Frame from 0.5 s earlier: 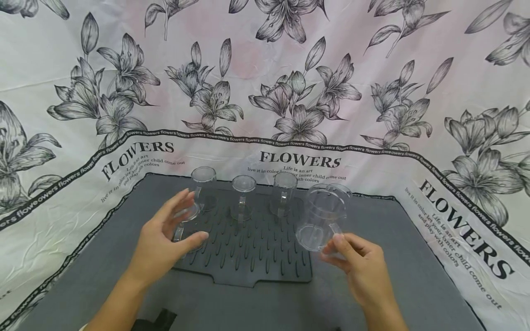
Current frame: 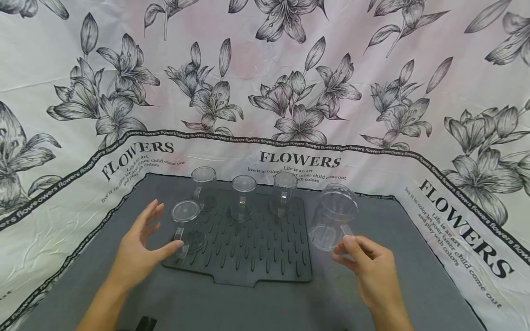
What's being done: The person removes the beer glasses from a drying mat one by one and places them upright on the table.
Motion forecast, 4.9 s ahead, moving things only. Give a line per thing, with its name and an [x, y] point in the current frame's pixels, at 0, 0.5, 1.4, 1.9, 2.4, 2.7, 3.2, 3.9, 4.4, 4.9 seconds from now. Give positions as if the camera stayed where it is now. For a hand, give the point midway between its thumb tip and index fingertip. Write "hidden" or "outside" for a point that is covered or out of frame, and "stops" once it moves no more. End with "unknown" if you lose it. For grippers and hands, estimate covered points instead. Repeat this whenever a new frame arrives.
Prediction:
clear beer glass with handle: [333, 220] [340, 218] [350, 212] [359, 202] [376, 194] [377, 192] [372, 197] [363, 206] [363, 207] [358, 206]
left hand: [175, 219] [174, 234] [178, 256] stops
right hand: [345, 240] [354, 240] [371, 234] [381, 222] [395, 209] [395, 207] [387, 209] [376, 216] [377, 217] [400, 207]

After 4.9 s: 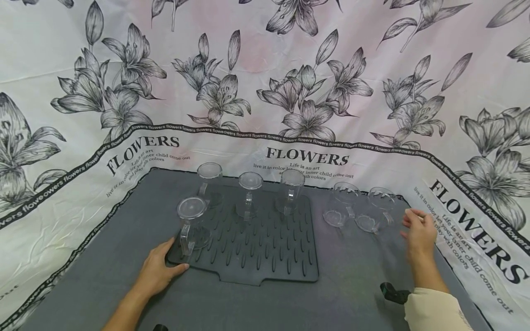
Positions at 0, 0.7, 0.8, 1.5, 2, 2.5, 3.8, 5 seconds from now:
right hand: [411, 208] [412, 201] [411, 202] [375, 206] [325, 207] [276, 216] [202, 233] [183, 238]

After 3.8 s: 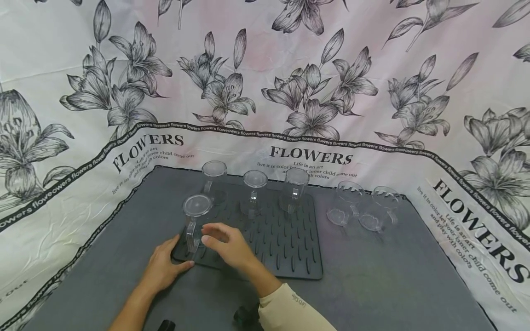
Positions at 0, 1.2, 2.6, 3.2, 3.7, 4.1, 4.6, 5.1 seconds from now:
clear beer glass with handle: [201, 220] [200, 221] [223, 212] [253, 211] [285, 206] [307, 203] [332, 197] [340, 191]
right hand: [208, 231] [189, 236] [226, 236] [257, 233] [289, 227] [310, 223] [337, 216] [348, 219]

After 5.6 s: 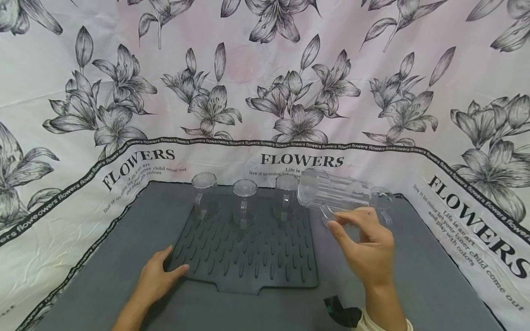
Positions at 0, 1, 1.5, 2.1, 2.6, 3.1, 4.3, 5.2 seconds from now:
clear beer glass with handle: [334, 193] [309, 202] [304, 204] [293, 207] [282, 201] [287, 204] [285, 217] [340, 184]
left hand: [186, 253] [258, 202] [275, 197] [270, 199] [257, 201] [269, 214] [259, 228] [198, 226]
right hand: [335, 220] [308, 233] [303, 236] [300, 233] [310, 220] [312, 223] [313, 230] [365, 200]

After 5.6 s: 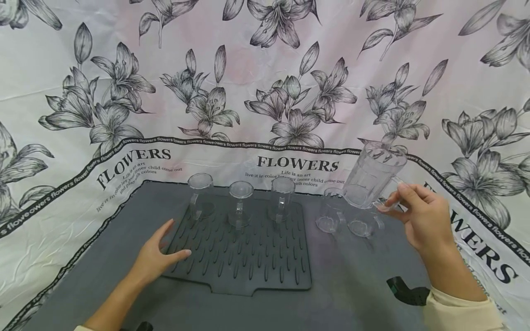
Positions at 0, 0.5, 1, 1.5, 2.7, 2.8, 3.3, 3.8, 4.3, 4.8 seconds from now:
clear beer glass with handle: [373, 175] [397, 171] [416, 175] [407, 190] [400, 213] [400, 213] [401, 214] [394, 218] stops
left hand: [186, 232] [184, 248] [183, 259] unknown
right hand: [396, 189] [429, 183] [440, 184] [432, 202] [416, 223] [416, 223] [416, 225] [446, 220] [453, 198] [434, 193]

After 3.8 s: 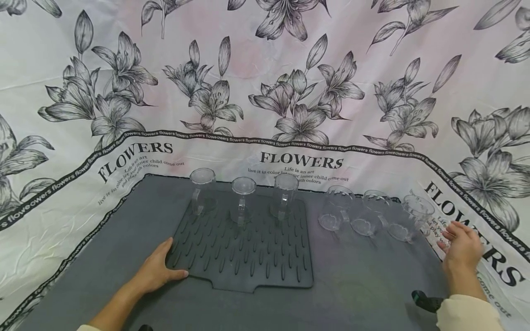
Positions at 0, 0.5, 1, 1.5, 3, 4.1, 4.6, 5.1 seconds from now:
right hand: [453, 221] [463, 200] [445, 195] [414, 198] [321, 188] [296, 199] [289, 202] [282, 204]

